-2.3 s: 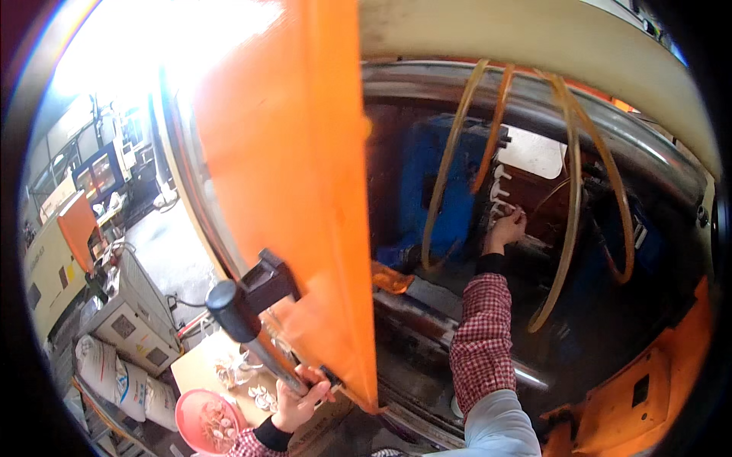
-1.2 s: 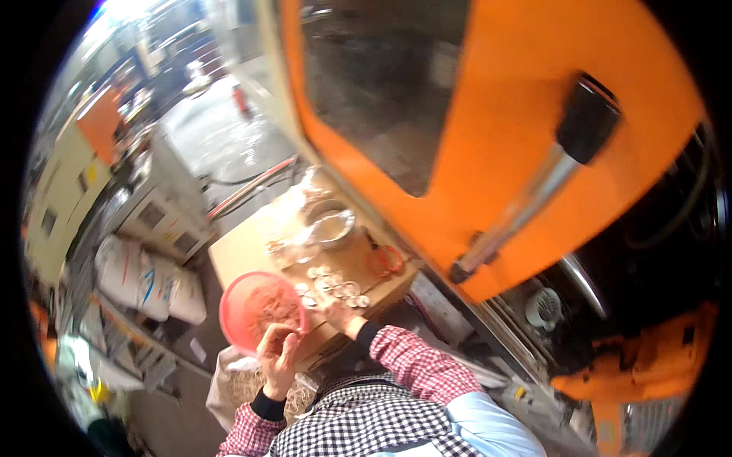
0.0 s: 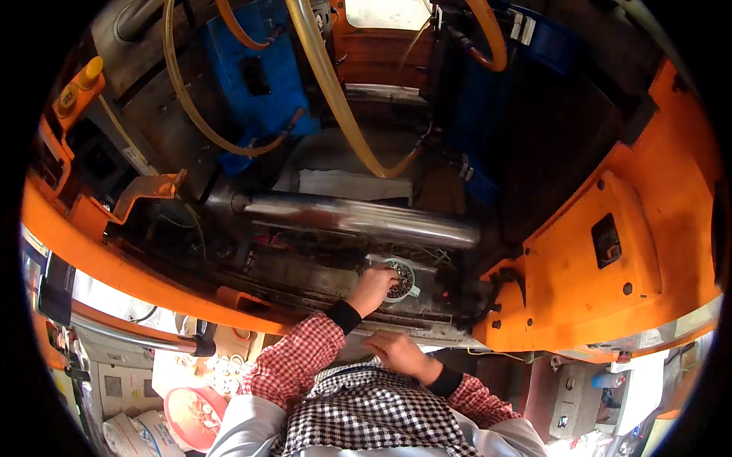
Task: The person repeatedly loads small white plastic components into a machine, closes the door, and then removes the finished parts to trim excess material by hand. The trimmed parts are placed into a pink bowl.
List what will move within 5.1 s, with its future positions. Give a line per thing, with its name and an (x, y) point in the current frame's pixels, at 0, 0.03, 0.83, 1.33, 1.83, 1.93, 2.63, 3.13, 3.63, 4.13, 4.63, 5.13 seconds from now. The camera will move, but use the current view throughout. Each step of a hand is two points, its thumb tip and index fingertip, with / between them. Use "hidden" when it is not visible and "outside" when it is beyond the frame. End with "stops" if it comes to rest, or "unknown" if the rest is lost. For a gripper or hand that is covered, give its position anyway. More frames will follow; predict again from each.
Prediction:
handful of small metal inserts: hidden hidden (384, 272) (358, 281) (347, 271) (342, 270) (335, 269) (331, 269) (314, 237) (316, 252) (319, 267) (321, 268)
left hand: (396, 281)/(397, 279) (395, 281)/(396, 278) (369, 265)/(379, 266) (355, 265)/(361, 269) (343, 257)/(349, 260) (338, 256)/(344, 259) (335, 255)/(345, 258) (330, 256)/(340, 256) (309, 229)/(317, 230) (310, 240)/(321, 241) (312, 252)/(326, 252) (316, 257)/(325, 253)
right hand: (370, 348)/(367, 342) (372, 344)/(370, 339) (399, 286)/(399, 278) (394, 279)/(394, 275) (385, 253)/(386, 251) (370, 214)/(370, 212) (342, 89)/(347, 78) (342, 95)/(344, 80) (314, 227)/(312, 220) (336, 93)/(339, 92) (337, 67)/(339, 66) (335, 74)/(335, 68)

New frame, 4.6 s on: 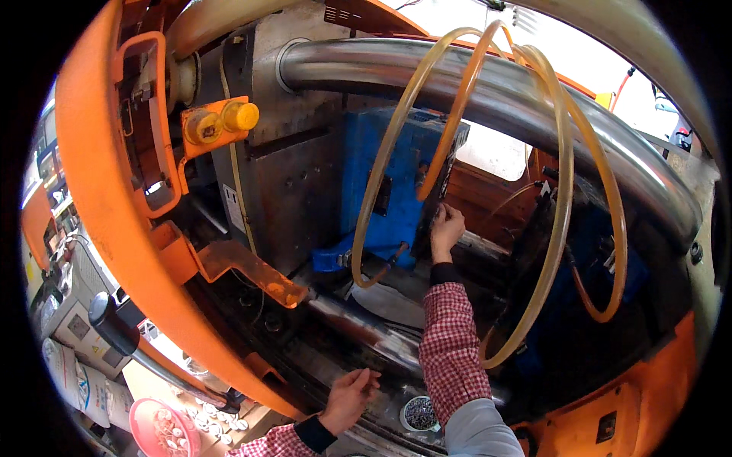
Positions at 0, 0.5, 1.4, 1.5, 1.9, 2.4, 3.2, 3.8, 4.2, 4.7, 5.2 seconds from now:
handful of small metal inserts: (367, 385) (367, 386) (372, 363) (373, 362) (368, 383) (364, 393) (375, 365) hidden hidden hidden hidden
left hand: (367, 371)/(378, 375) (366, 375)/(375, 375) (368, 350)/(382, 361) (368, 349)/(384, 359) (368, 368)/(380, 379) (364, 380)/(375, 389) (369, 361)/(381, 372) (357, 355)/(380, 370) (365, 388)/(374, 398) (358, 385)/(368, 399) (356, 388)/(367, 401)
right hand: (444, 207)/(445, 205) (439, 213)/(441, 206) (378, 364)/(377, 356) (380, 360)/(378, 352) (442, 232)/(438, 228) (449, 189)/(463, 179) (381, 368)/(378, 358) (421, 301)/(416, 298) (459, 168)/(461, 167) (455, 168)/(457, 168) (451, 185)/(450, 167)

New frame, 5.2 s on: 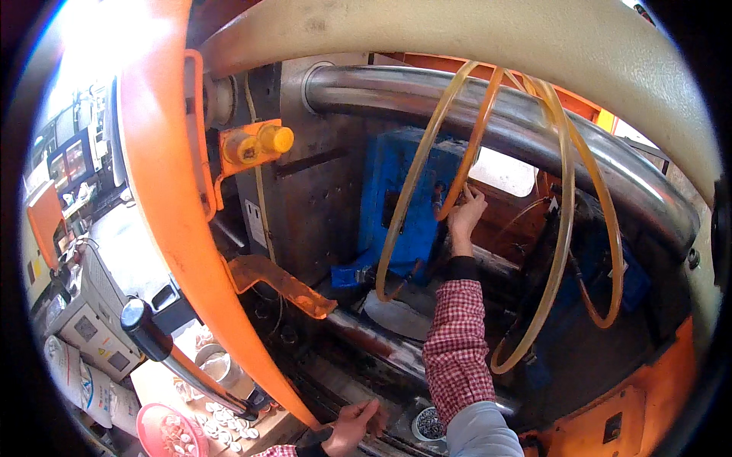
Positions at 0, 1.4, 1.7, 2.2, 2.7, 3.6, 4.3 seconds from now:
orange sliding machine door with window and handle: (172, 228) (172, 228) (172, 228) (233, 213) (447, 327) (354, 307) (354, 307)
white plastic sprue with round parts: (232, 419) (232, 419) (232, 419) (232, 419) (232, 419) (232, 419) (193, 418)
left hand: (371, 398)/(381, 411) (363, 441)/(360, 437) (242, 419)/(197, 395) (270, 420)/(276, 425) outside outside (184, 446)/(190, 439)
right hand: (462, 203)/(461, 186) (454, 257)/(452, 241) (441, 259)/(445, 239) (380, 436)/(388, 434) outside (247, 422)/(248, 411) (199, 397)/(197, 396)

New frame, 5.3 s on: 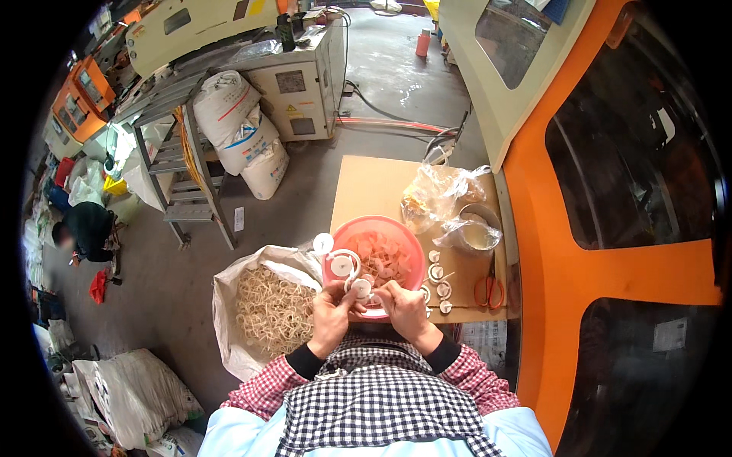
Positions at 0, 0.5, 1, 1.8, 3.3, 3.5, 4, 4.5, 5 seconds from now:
white plastic sprue with round parts: (349, 272) (358, 263) (372, 274) (374, 276) (343, 266) (357, 274) (359, 282) (262, 300) hidden
white plastic sprue with round parts: (440, 282) (440, 282) (440, 282) (440, 282) (440, 282) (440, 282) (440, 282) (440, 280) (416, 280)
left hand: (354, 290)/(356, 288) (361, 284)/(364, 283) (365, 290)/(366, 289) (357, 291)/(359, 286) (347, 273)/(348, 271) (356, 277)/(364, 280) (349, 295)/(353, 285) (271, 312)/(268, 311) (391, 291)/(402, 280)
right hand: (380, 291)/(382, 286) (375, 280)/(365, 277) (378, 285)/(379, 279) (386, 255)/(378, 245) (386, 257)/(389, 243) (381, 295)/(363, 284) (372, 291)/(366, 291) (449, 269)/(457, 266) (446, 272)/(442, 272)

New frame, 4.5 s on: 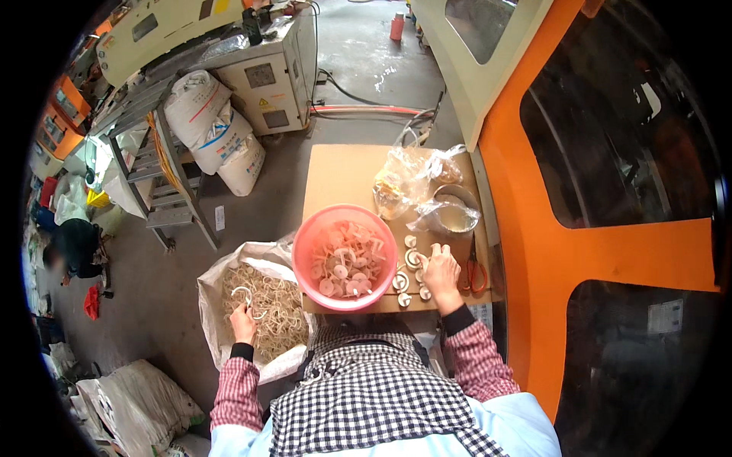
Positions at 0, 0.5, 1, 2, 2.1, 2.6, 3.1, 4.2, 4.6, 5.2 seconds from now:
white plastic sprue with round parts: (417, 266) (388, 269) (329, 257) (331, 254) (335, 258) (338, 267) (340, 262) (328, 280) (320, 274) (333, 277)
left hand: (252, 310)/(249, 309) (360, 282)/(372, 269) (334, 270)/(337, 265) (336, 271)/(339, 270) (337, 272)/(340, 273) (342, 275)/(348, 279) (327, 276)/(328, 272) (335, 287)/(338, 281) (339, 286)/(339, 282) (338, 293)/(341, 296)
right hand: (426, 253)/(434, 251) (416, 259)/(413, 259) (358, 296)/(356, 285) (351, 266)/(345, 259) (350, 272)/(343, 266) (353, 291)/(349, 280) (364, 241)/(365, 229) (353, 264)/(358, 264) (342, 276)/(333, 259) (352, 300)/(347, 291)

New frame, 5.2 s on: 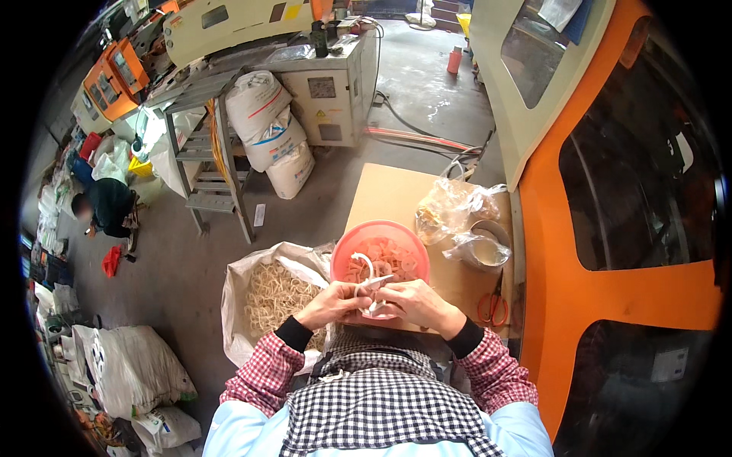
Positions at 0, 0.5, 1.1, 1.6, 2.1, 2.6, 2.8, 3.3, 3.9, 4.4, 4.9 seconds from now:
orange sliding machine door with window and handle: (620, 313) (620, 313) (620, 313) hidden hidden hidden (716, 232) (706, 251) (670, 332) stops
white plastic sprue with round parts: (369, 282) (297, 271) hidden hidden hidden hidden hidden hidden hidden hidden hidden
white plastic sprue with round parts: hidden hidden hidden hidden hidden (685, 357) (685, 347) (687, 365) (506, 399) (485, 324) (494, 333)
left hand: (368, 301)/(371, 304) (296, 272)/(297, 273) (473, 436)/(495, 432) outside outside (586, 401)/(574, 402) (589, 384)/(573, 386) (588, 370)/(574, 370) (485, 311)/(485, 310) (490, 398)/(490, 395) (538, 437)/(542, 437)
right hand: (381, 309)/(378, 299) (392, 245)/(394, 249) (472, 398)/(479, 394) (462, 442)/(477, 443) outside (672, 370)/(671, 366) (680, 363)/(678, 358) unknown

